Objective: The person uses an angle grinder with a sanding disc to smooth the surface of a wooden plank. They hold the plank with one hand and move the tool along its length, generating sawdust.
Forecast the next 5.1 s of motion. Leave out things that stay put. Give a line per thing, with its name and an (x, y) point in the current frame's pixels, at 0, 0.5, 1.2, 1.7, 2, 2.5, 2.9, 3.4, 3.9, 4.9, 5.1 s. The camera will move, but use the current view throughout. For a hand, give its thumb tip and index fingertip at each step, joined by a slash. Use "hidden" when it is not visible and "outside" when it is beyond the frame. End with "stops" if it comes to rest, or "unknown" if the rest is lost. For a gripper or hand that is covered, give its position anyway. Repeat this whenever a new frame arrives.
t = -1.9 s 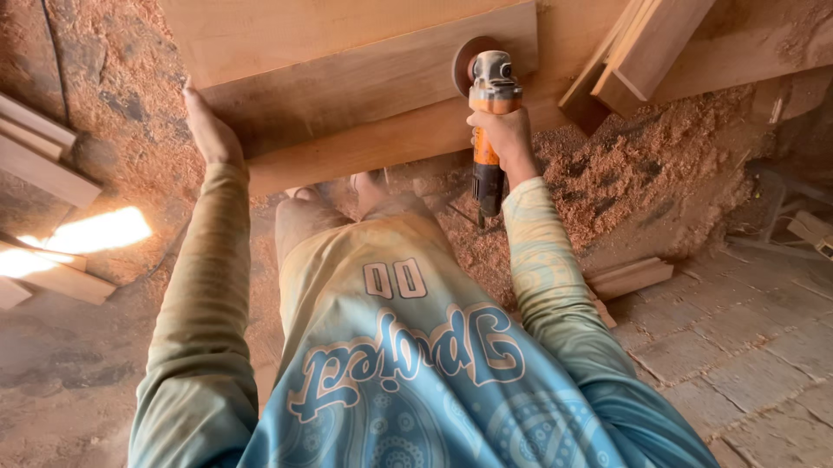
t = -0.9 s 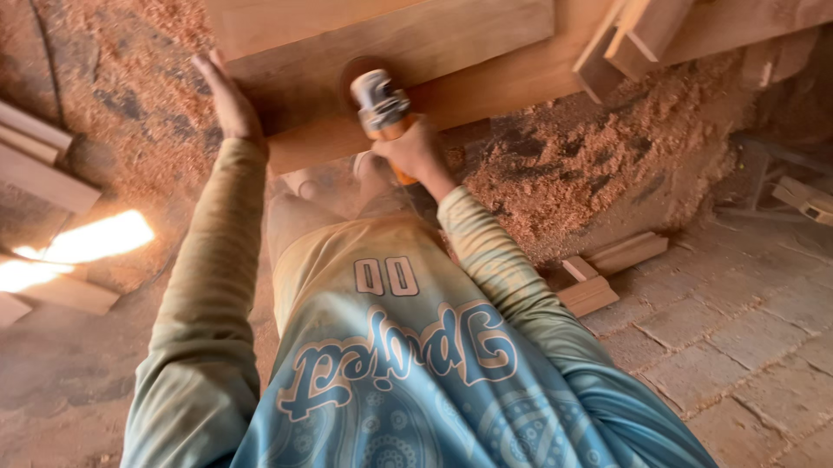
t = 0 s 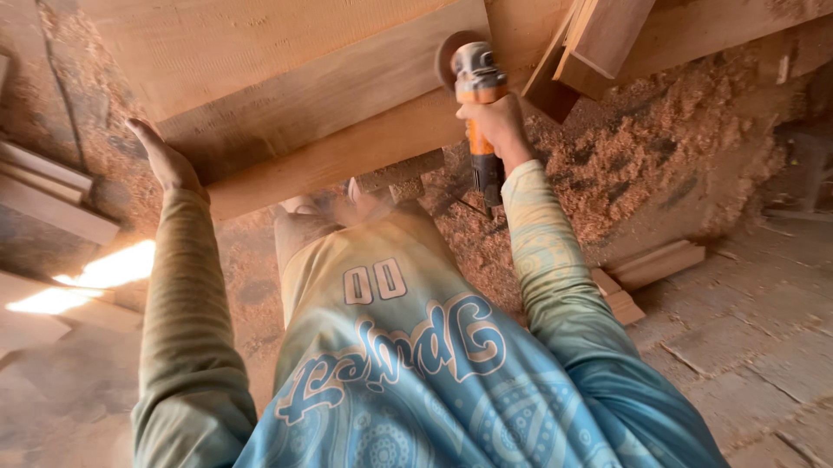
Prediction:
orange angle grinder with sanding disc: (480, 107) (544, 115) (517, 122) (439, 142) (372, 156) (307, 140) (383, 114) (426, 91) (385, 112) (383, 126) (426, 113)
long flat wooden plank: (328, 91) (356, 81) (219, 85) (189, 84) (205, 78) (238, 89) (230, 105) (241, 98) (234, 98) (245, 96) (248, 100)
left hand: (129, 125)/(137, 123) (397, 111)/(383, 23) (187, 42)/(144, 125) (43, 133)/outside (65, 126)/(29, 117) (109, 126)/(48, 115) (113, 111)/outside (108, 116)/(81, 138) (108, 110)/(77, 134) (115, 100)/(79, 125) (116, 104)/(91, 130)
right hand: (464, 116)/(471, 105) (526, 116)/(530, 99) (499, 125)/(500, 101) (420, 151)/(420, 129) (350, 165)/(350, 143) (291, 156)/(303, 140) (365, 118)/(371, 109) (406, 96)/(410, 82) (365, 115)/(369, 105) (364, 133)/(371, 121) (406, 117)/(411, 105)

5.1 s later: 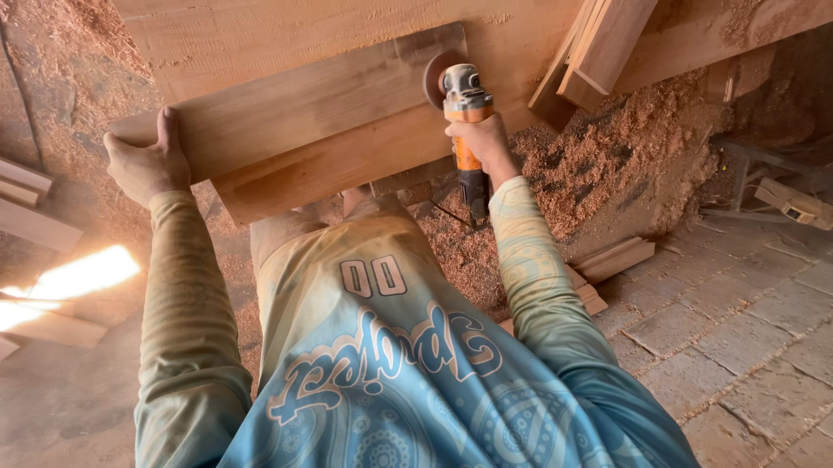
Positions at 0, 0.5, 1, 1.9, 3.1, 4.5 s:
orange angle grinder with sanding disc: (469, 127) (477, 113) (437, 111) (477, 129) (466, 101) (394, 94)
left hand: (167, 107)/(135, 133) (170, 118)/(130, 141) (167, 111)/(123, 133) (169, 104)/(130, 127) (170, 111)/(127, 133) (145, 106)/(127, 133)
right hand: (450, 130)/(454, 119) (457, 110)/(460, 101) (417, 113)/(421, 103) (457, 129)/(462, 119) (451, 105)/(453, 93) (381, 107)/(388, 101)

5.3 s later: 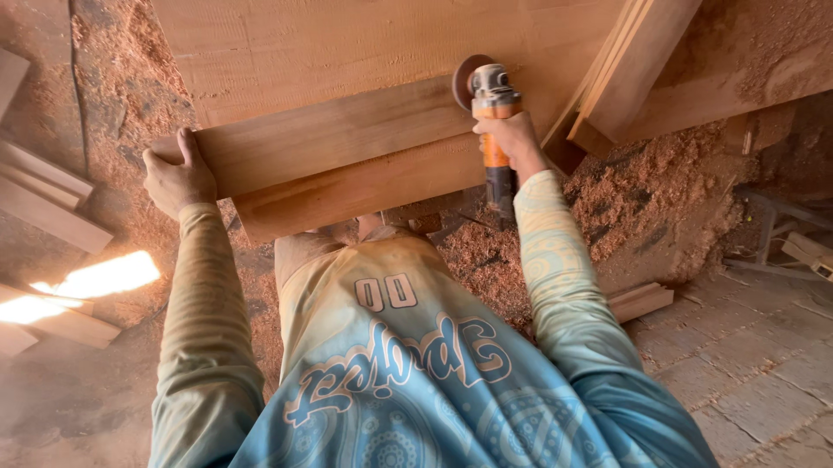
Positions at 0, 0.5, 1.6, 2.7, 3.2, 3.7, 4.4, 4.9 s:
orange angle grinder with sanding disc: (496, 126) (468, 118) (460, 131) (439, 135) (420, 155) (496, 145) (456, 141) (444, 156)
right hand: (477, 129)/(483, 115) (451, 121)/(454, 111) (444, 138)/(449, 130) (421, 141)/(425, 132) (408, 165)/(416, 159) (476, 145)/(480, 133) (438, 144)/(442, 135) (432, 167)/(440, 161)

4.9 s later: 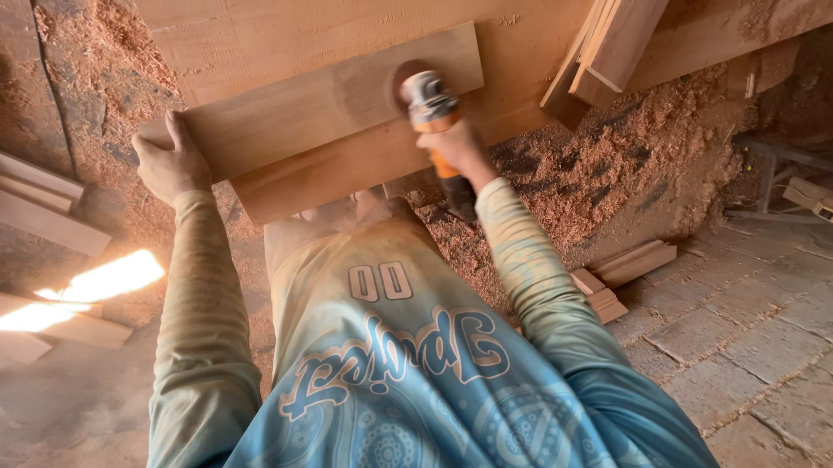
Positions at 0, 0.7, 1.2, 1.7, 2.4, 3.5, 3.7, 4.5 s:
orange angle grinder with sanding disc: (437, 131) (450, 116) (469, 123) (349, 121) (445, 100) (469, 133) (457, 135) (307, 168)
long flat wooden plank: (312, 107) (316, 110) (316, 114) (336, 101) (337, 96) (365, 110) (369, 127) (355, 119)
left hand: (171, 112)/(151, 133) (177, 114)/(156, 135) (172, 125)/(178, 143) (163, 160)/(154, 143) (223, 158)/(161, 145) (240, 168)/(203, 142) (247, 172)/(231, 149) (254, 149)/(249, 129)
right hand: (425, 144)/(434, 137) (431, 121)/(435, 113) (450, 129)/(455, 120) (330, 131)/(336, 123) (423, 101)/(429, 89) (452, 142)/(447, 119) (439, 146)/(435, 123) (292, 185)/(296, 169)

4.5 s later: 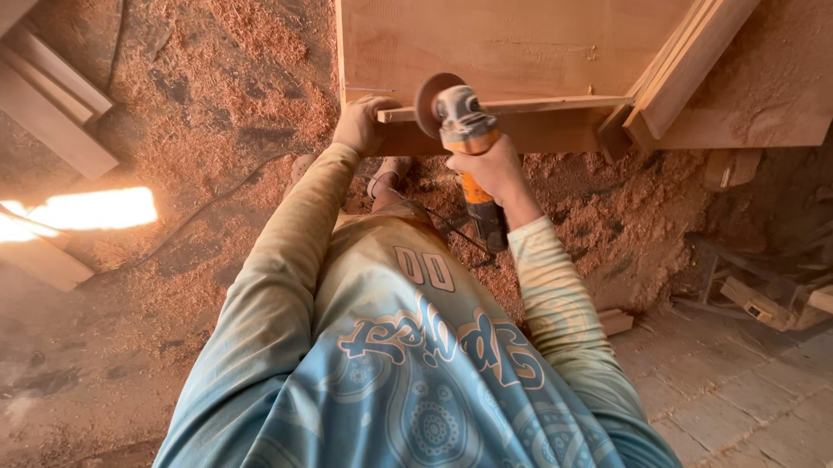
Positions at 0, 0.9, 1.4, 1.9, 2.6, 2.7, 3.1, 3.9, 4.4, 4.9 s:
orange angle grinder with sanding disc: (471, 152) (510, 163) (596, 152) (534, 145) (473, 161) (495, 165) (569, 164) (665, 163) (641, 161) (662, 159)
long flat wooden plank: (497, 125) (503, 126) (501, 127) (503, 123) (505, 126) (506, 128) (508, 134) (508, 144) (509, 142) (512, 134)
left hand: (392, 124)/(398, 105) (392, 122)/(398, 105) (392, 124)/(397, 112) (394, 123)/(399, 110) (396, 120)/(403, 105) (398, 121)/(405, 108) (400, 135)/(403, 116) stops
right hand: (452, 162)/(457, 150) (490, 172)/(494, 161) (575, 151)/(581, 139) (515, 150)/(518, 138) (457, 176)/(463, 162) (478, 177)/(483, 164) (552, 173)/(555, 158) (646, 164)/(651, 147) (623, 166)/(628, 152) (644, 160)/(647, 146)

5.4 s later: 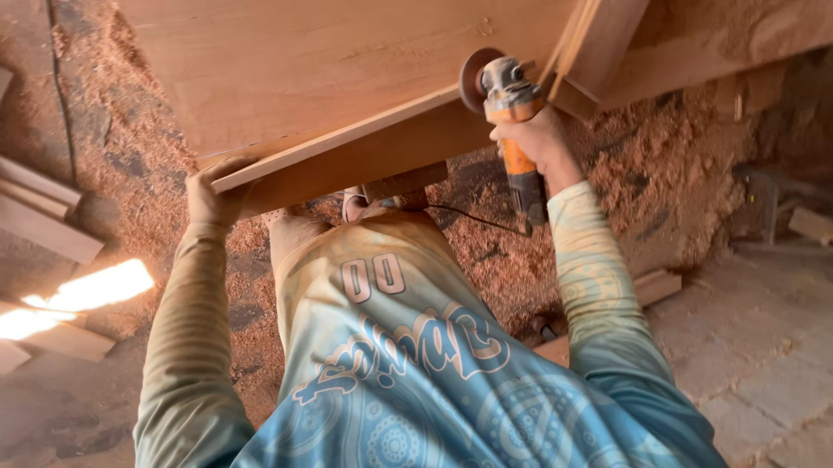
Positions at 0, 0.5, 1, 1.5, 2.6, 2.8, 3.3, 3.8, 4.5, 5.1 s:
orange angle grinder with sanding disc: (515, 126) (351, 165) (261, 179) (342, 161) (526, 102) (488, 116) (373, 156) (281, 177) (427, 159) (573, 104)
long flat wooden plank: (372, 144) (363, 136) (368, 110) (358, 115) (382, 127) (370, 120) (366, 115) (369, 109) (385, 132) (400, 122)
left hand: (254, 167)/(253, 157) (248, 167)/(240, 150) (258, 145)/(257, 141) (249, 150)/(244, 137) (264, 174)/(254, 163) (262, 169)/(253, 158) (261, 154)/(251, 136) (262, 149)/(259, 140) (274, 160)/(266, 145) (283, 161)/(270, 147)
right hand: (495, 133)/(499, 113) (334, 182)/(336, 167) (243, 201)/(255, 179) (324, 175)/(328, 159) (509, 101)/(513, 86) (468, 118)/(471, 101) (354, 166)/(353, 149) (267, 201)/(282, 180) (412, 171)/(416, 156) (554, 107)/(558, 93)

